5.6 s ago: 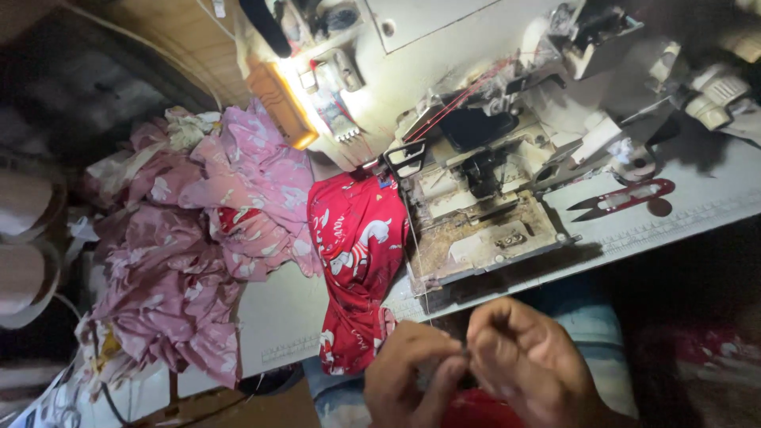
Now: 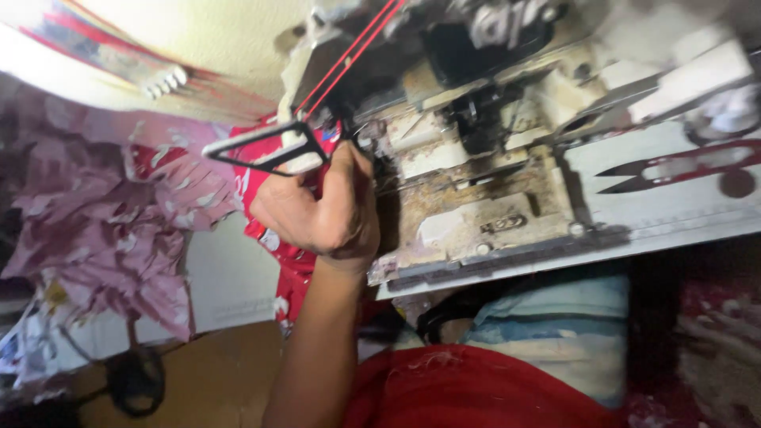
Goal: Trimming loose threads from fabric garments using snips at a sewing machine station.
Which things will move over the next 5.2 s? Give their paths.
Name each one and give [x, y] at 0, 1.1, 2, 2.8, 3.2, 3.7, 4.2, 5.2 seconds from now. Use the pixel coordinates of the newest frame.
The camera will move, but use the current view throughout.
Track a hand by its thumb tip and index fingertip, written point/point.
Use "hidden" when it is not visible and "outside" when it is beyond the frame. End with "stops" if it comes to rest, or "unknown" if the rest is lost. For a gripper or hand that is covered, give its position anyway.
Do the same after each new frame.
red-handled thread snips: [690, 164] hidden hidden [726, 196] [729, 211] stops
left hand: [330, 139]/[347, 152] [330, 148]/[340, 156] [326, 168]/[309, 142] [144, 353]/[180, 312] [144, 325]/[134, 298] [166, 302]/[148, 276] [31, 414]/[134, 355] [356, 311]/[311, 299]
right hand: [689, 288]/[673, 266] [460, 138]/[486, 154] [386, 162]/[398, 151] [683, 194]/[724, 163] [392, 161]/[427, 165] [368, 159]/[399, 175] [393, 146]/[428, 170] outside

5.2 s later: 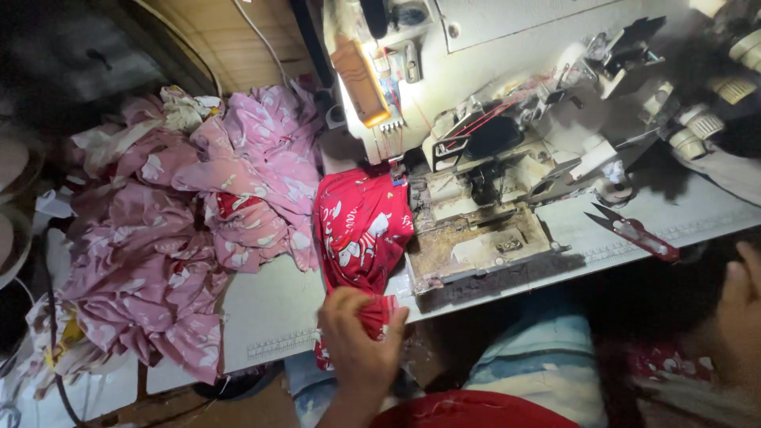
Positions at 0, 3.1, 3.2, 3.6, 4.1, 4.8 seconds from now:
red printed garment: [360, 244] [258, 262] [255, 272] [253, 281] [270, 286] [385, 312]
red-handled thread snips: [636, 234] hidden hidden [370, 275] [480, 256] [480, 256]
left hand: [404, 311]/[369, 301] [342, 263]/[345, 244] [350, 279]/[352, 271] [357, 294]/[358, 282] [416, 295]/[405, 295] [376, 325]/[361, 318]

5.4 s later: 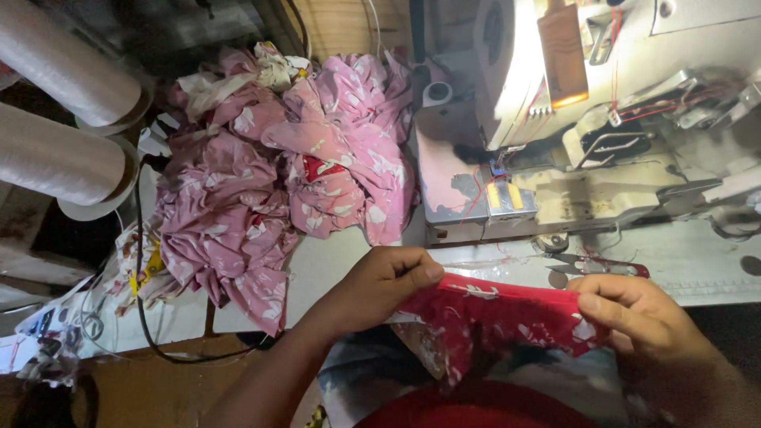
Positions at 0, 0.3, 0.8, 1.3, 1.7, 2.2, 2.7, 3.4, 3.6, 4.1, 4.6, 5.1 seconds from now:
red printed garment: [499, 315] [496, 316] [472, 319] [484, 326] [491, 330] [494, 322] [490, 318] [490, 336] [485, 339] [484, 321] [478, 347] [434, 327]
red-handled thread snips: [601, 266] [601, 266] [592, 264] [569, 337] [550, 326] [538, 319] [503, 313] [547, 336] [536, 346] [502, 327] [553, 315] hidden
left hand: [440, 268]/[427, 293] [457, 285]/[426, 283] [446, 289]/[442, 264] [459, 311]/[465, 285] [467, 317]/[481, 304] [493, 327]/[495, 325] [474, 328]/[476, 330] [477, 350]/[477, 332] [493, 355]/[499, 339] [463, 324]/[465, 329] [458, 343]/[462, 342] [414, 309]/[407, 291]
right hand: [579, 300]/[580, 327] [547, 294]/[565, 327] [599, 285]/[587, 252] [521, 336]/[524, 305] [529, 337]/[537, 343] [523, 334]/[526, 298] [501, 332]/[507, 317] [528, 340]/[531, 346] [522, 350]/[520, 345] [501, 355]/[506, 325] [524, 326]/[526, 333] [660, 299]/[673, 284]

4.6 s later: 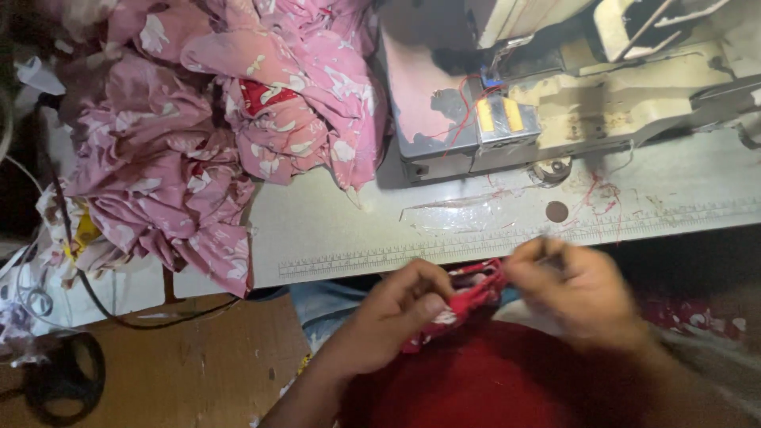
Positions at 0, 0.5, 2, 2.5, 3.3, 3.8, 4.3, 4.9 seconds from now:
red printed garment: [464, 297] [413, 283] [391, 304] [419, 194] [414, 178] [420, 178] [412, 176] [408, 174]
red-handled thread snips: [549, 259] hidden [611, 190] stops
left hand: [440, 301]/[446, 296] [388, 266]/[380, 243] [348, 233]/[340, 242] [465, 92]/[442, 94] [459, 77]/[471, 15] [464, 75]/[469, 21] [460, 71]/[472, 20] [457, 61]/[466, 7]
right hand: [514, 267]/[515, 275] [661, 226]/[678, 208] [482, 373]/[476, 355] [528, 235]/[519, 236] [508, 232]/[506, 223] [503, 235]/[500, 219] [498, 235]/[493, 224] [492, 246]/[496, 231]

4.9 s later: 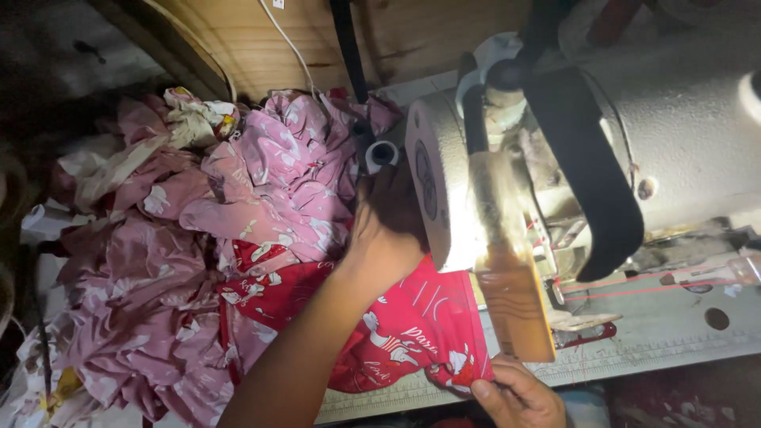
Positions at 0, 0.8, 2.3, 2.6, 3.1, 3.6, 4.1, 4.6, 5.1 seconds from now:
red printed garment: [392, 321] [389, 298] [391, 323] [383, 319] [390, 361] [344, 316] [335, 323] [379, 317] [379, 324]
left hand: [431, 224]/[435, 185] [418, 164]/[414, 135] [299, 318]/[310, 317] [285, 312]/[298, 322] unknown
right hand: [477, 384]/[479, 368] [469, 331]/[481, 371] [480, 372]/[484, 352] [469, 335]/[465, 308] [476, 347]/[470, 339] [476, 362]/[474, 350] [471, 327]/[476, 358] [469, 322]/[468, 324] [472, 326]/[467, 326]

